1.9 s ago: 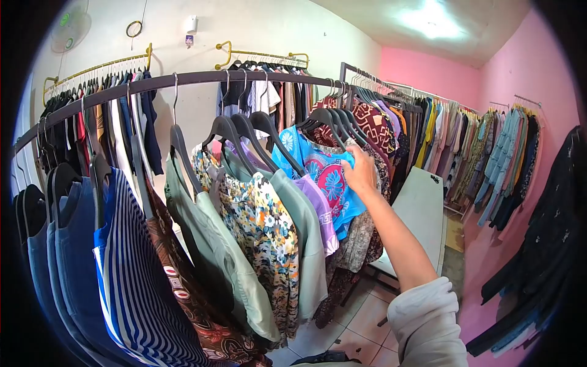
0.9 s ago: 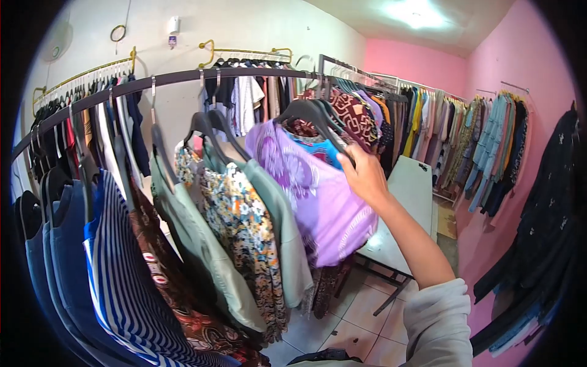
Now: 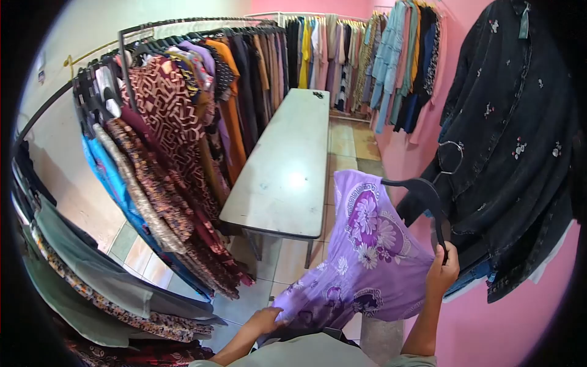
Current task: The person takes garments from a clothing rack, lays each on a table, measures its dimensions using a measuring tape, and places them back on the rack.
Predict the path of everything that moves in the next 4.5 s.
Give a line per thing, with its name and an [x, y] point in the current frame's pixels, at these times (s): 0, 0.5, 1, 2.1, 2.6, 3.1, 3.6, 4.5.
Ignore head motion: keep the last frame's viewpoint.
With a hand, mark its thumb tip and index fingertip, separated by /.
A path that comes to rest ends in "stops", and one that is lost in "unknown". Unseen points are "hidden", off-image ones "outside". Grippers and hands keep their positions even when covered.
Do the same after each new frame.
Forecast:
purple floral dress on black hanger: [367, 266] [394, 175] [382, 134] [335, 100] [316, 100] [309, 117] [305, 128] [308, 129]
left hand: [285, 323]/[281, 309] [307, 262]/[304, 254] [340, 179]/[337, 172] [337, 124]/[334, 124] [324, 125]/[324, 129] [328, 131]/[328, 134] [321, 122]/[316, 124] [324, 123]/[315, 123]
right hand: [440, 245]/[441, 244] [444, 153]/[448, 154] [419, 111]/[421, 112] [352, 55]/[353, 55] [327, 60]/[326, 60] [297, 88]/[296, 88] [278, 111]/[277, 109] [328, 114]/[328, 113]

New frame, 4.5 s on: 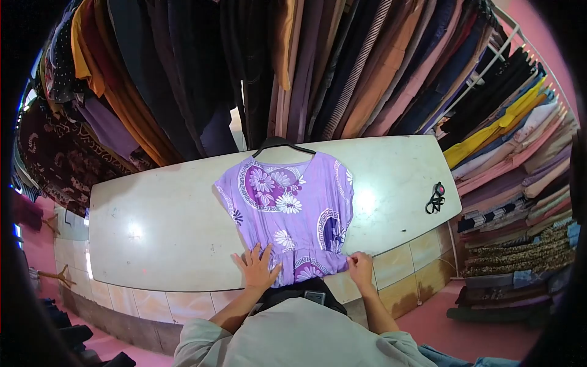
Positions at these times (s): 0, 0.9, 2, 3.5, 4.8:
round black and pink measuring tape with strap: [439, 190] [439, 190] [449, 190] [303, 225] [365, 174]
left hand: [279, 265]/[268, 246] [274, 265]/[255, 238] unknown
right hand: [347, 257]/[351, 254] [355, 208]/[364, 194] [446, 186]/[451, 187] [298, 230]/[295, 223] [357, 179]/[358, 179]

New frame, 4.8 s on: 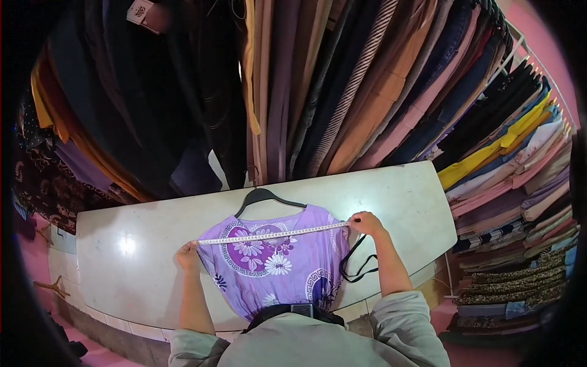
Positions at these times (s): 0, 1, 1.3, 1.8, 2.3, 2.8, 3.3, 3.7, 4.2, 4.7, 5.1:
round black and pink measuring tape with strap: [356, 221] [357, 225] [356, 225] [302, 250] [419, 265] [359, 274] [373, 238] [373, 227] [369, 222] stops
left hand: [194, 241]/[195, 243] [194, 241]/[195, 242] [195, 242]/[194, 242] [247, 252]/[245, 251] [257, 288]/[237, 265] unknown
right hand: [347, 225]/[349, 223] [352, 226]/[351, 225] [352, 226]/[352, 225] [293, 254]/[296, 235] [411, 253]/[412, 250] [348, 268]/[350, 258] [353, 229]/[346, 225] [345, 231]/[347, 231] [347, 227]/[351, 227] [354, 225]/[356, 225] [353, 225]/[355, 225]

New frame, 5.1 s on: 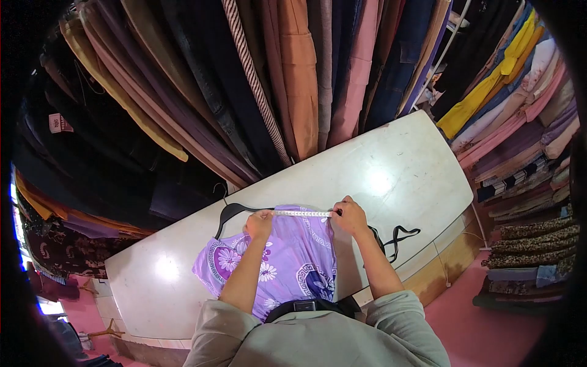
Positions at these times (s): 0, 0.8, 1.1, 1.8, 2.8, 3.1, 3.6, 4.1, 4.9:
purple floral dress on black hanger: [278, 266] [278, 266] [272, 270] [273, 281] [313, 283] [259, 264] [219, 271] [217, 274] [273, 244]
round black and pink measuring tape with strap: [338, 213] [342, 284] [333, 287] [380, 304] hidden hidden [248, 272] [242, 278] [242, 278]
left hand: [273, 213]/[268, 213] [238, 302]/[225, 293] [223, 258]/[212, 247] [214, 260]/[210, 261] [190, 337]/[200, 338] [154, 325]/[163, 319] [155, 324]/[162, 326] [157, 320]/[149, 324] [202, 311]/[183, 305]
right hand: [332, 214]/[336, 212] [333, 290]/[335, 274] [327, 295]/[326, 280] [368, 307]/[374, 298] [448, 278]/[458, 270] [323, 190]/[320, 174] [236, 273]/[237, 261] [245, 275]/[249, 260] [427, 250]/[429, 251]

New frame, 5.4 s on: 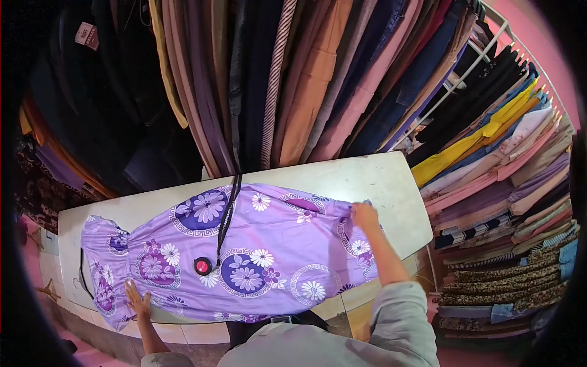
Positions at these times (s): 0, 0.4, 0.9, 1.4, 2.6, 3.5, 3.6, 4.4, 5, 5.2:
purple floral dress on black hanger: [234, 252] [225, 254] [213, 248] stops
round black and pink measuring tape with strap: [203, 266] [203, 266] [203, 266] [203, 266] [358, 244] [161, 298] [161, 298] [202, 281] [219, 280] [220, 278]
left hand: [147, 295]/[130, 281] [147, 295]/[130, 282] [116, 261]/[102, 253] [109, 241]/[94, 231] [87, 289]/[83, 290] [156, 303]/[159, 299] [157, 302]/[158, 298] [91, 296]/[87, 300] stops
right hand: [353, 214]/[356, 208] [333, 194]/[349, 176] [288, 234]/[300, 217] [283, 231]/[294, 216] [351, 253]/[352, 238] [150, 309]/[149, 295] [151, 309]/[152, 298] [204, 280]/[207, 277] [216, 282]/[220, 279] [216, 281]/[221, 278]

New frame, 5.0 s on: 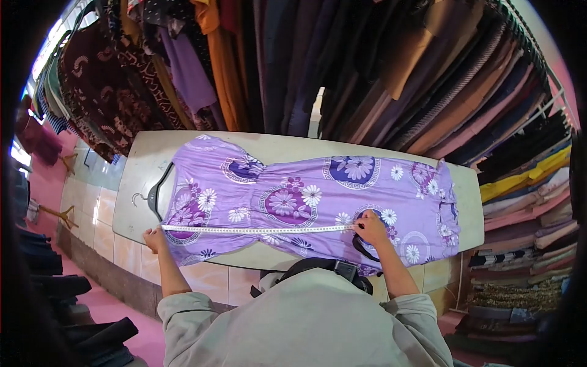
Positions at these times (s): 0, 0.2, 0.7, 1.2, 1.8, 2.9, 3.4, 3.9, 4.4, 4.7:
round black and pink measuring tape with strap: [360, 226] [358, 225] [353, 223] [377, 222] [418, 227] [451, 223] [449, 224] [448, 225] [422, 226] [420, 226]
left hand: [158, 227]/[149, 229] [158, 226]/[149, 229] [329, 239]/[329, 226] [347, 234]/[345, 230] [348, 230]/[346, 228] [424, 235]/[426, 227] [424, 236]/[426, 227] [423, 236]/[426, 226] [409, 243]/[413, 227] [392, 244]/[380, 227]
right hand: [353, 228]/[357, 226] [352, 228]/[357, 226] [355, 225]/[355, 225] [388, 222]/[387, 221] [428, 226]/[430, 225] [457, 224]/[458, 223] [457, 225]/[457, 223] [457, 225]/[457, 223] [440, 231]/[442, 223] [436, 231]/[439, 224]

